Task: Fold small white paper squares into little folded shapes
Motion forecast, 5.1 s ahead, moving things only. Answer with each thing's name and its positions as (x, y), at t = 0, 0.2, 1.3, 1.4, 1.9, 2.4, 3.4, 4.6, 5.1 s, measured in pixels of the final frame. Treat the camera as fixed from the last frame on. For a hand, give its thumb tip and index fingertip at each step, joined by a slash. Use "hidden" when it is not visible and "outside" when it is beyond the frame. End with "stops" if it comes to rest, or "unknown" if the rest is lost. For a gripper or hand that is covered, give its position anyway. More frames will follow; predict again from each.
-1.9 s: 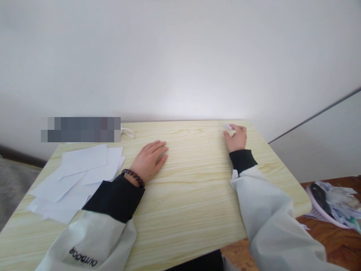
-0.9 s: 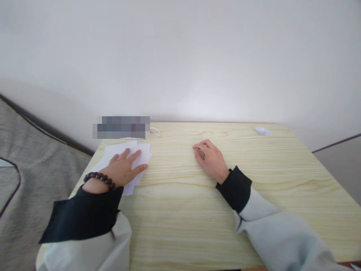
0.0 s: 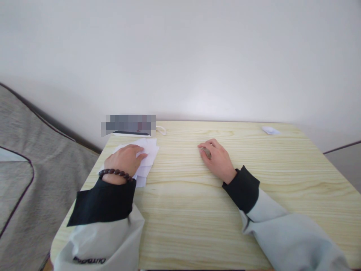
white paper sheet: (131, 150) (135, 147) (190, 150) (191, 153) (195, 153) (195, 156) (194, 157) (192, 162) (190, 159)
left hand: (145, 152)/(145, 151) (140, 148)/(140, 151) (183, 143)/(179, 142) (185, 144)/(180, 141) (186, 144)/(186, 150) (192, 154)/(190, 149) (192, 151)/(189, 150) (192, 154)/(190, 154) (188, 151)/(184, 151)
right hand: (202, 150)/(198, 148) (202, 150)/(198, 148) (198, 155)/(196, 154) (198, 155)/(198, 158) (208, 149)/(198, 146) (208, 146)/(198, 145) (199, 152)/(196, 151) (201, 156)/(201, 158) (205, 153)/(205, 152)

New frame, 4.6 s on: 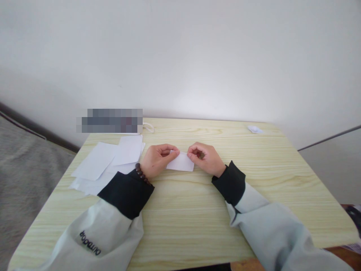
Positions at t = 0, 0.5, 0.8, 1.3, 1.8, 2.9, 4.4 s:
right hand: (190, 155)/(190, 157) (194, 151)/(194, 151) (187, 156)/(185, 158) (190, 155)/(188, 157) (189, 155)/(189, 157) (188, 157)/(185, 157) (188, 159)/(183, 161)

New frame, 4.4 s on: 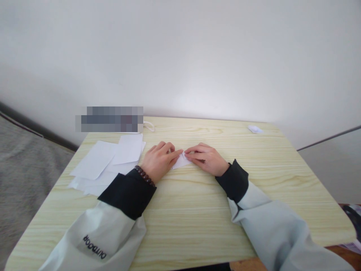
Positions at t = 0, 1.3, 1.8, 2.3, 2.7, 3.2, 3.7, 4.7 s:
right hand: (189, 159)/(184, 160) (188, 153)/(185, 153) (191, 158)/(183, 155) (192, 159)/(182, 156) (189, 159)/(182, 154) (196, 159)/(191, 158) (197, 159)/(192, 158) (186, 155)/(186, 158)

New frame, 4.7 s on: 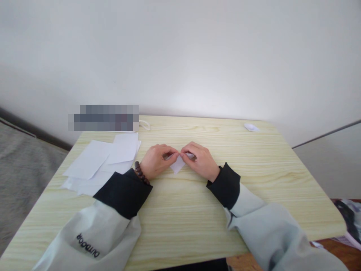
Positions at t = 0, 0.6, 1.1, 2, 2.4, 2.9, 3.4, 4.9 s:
white paper sheet: (178, 163) (178, 160) (181, 157) (180, 147) stops
left hand: (177, 154)/(178, 156) (174, 151)/(178, 150) (175, 154)/(179, 154) (176, 158)/(180, 155) (176, 159)/(182, 153) stops
right hand: (182, 154)/(182, 157) (186, 151)/(182, 149) (186, 152)/(183, 149) (187, 148)/(188, 151) (185, 148)/(189, 149) (187, 147)/(188, 147) (185, 152)/(187, 146) (188, 151)/(189, 142)

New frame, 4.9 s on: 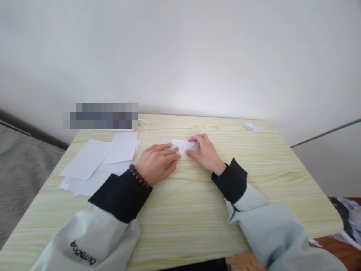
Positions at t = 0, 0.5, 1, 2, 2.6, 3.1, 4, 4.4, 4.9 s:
white paper sheet: (182, 146) (181, 146) (182, 145) (182, 146) (181, 146) (180, 152) (180, 154) (179, 153) (183, 155)
left hand: (176, 161)/(181, 158) (176, 160)/(181, 157) (176, 161)/(181, 156) (176, 161)/(181, 158) (176, 156)/(179, 154) (175, 154)/(175, 146) (176, 154)/(177, 152) (175, 154)/(177, 153) (180, 159)/(181, 155)
right hand: (188, 151)/(189, 141) (186, 151)/(188, 144) (185, 152)/(188, 144) (185, 152)/(188, 144) (182, 154)/(186, 142) (183, 154)/(182, 148) (185, 156)/(179, 154) (187, 155)/(184, 155) (185, 152)/(188, 150)

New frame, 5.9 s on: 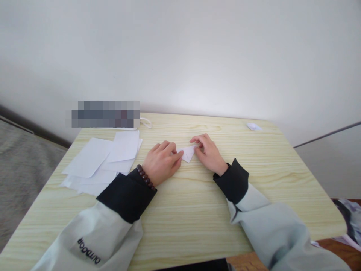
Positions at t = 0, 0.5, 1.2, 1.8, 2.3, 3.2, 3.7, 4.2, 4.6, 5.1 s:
white paper sheet: (187, 153) (185, 154) (183, 153) (184, 154) (184, 156) (185, 160) (183, 156) (183, 149) stops
left hand: (181, 158)/(184, 155) (179, 154)/(181, 153) (177, 153)/(175, 153) (176, 152)/(178, 150) (178, 155)/(177, 152) (179, 157)/(180, 158) (180, 155)/(179, 153) (177, 153)/(180, 153) (175, 152)/(178, 151) (174, 150)/(177, 148)
right hand: (197, 148)/(190, 143) (190, 150)/(189, 144) (188, 151)/(187, 147) (185, 155)/(186, 147) (186, 157)/(186, 150) (184, 160)/(185, 153) (186, 155)/(186, 155) (192, 152)/(187, 151) (189, 151)/(185, 151) (188, 151)/(184, 148)

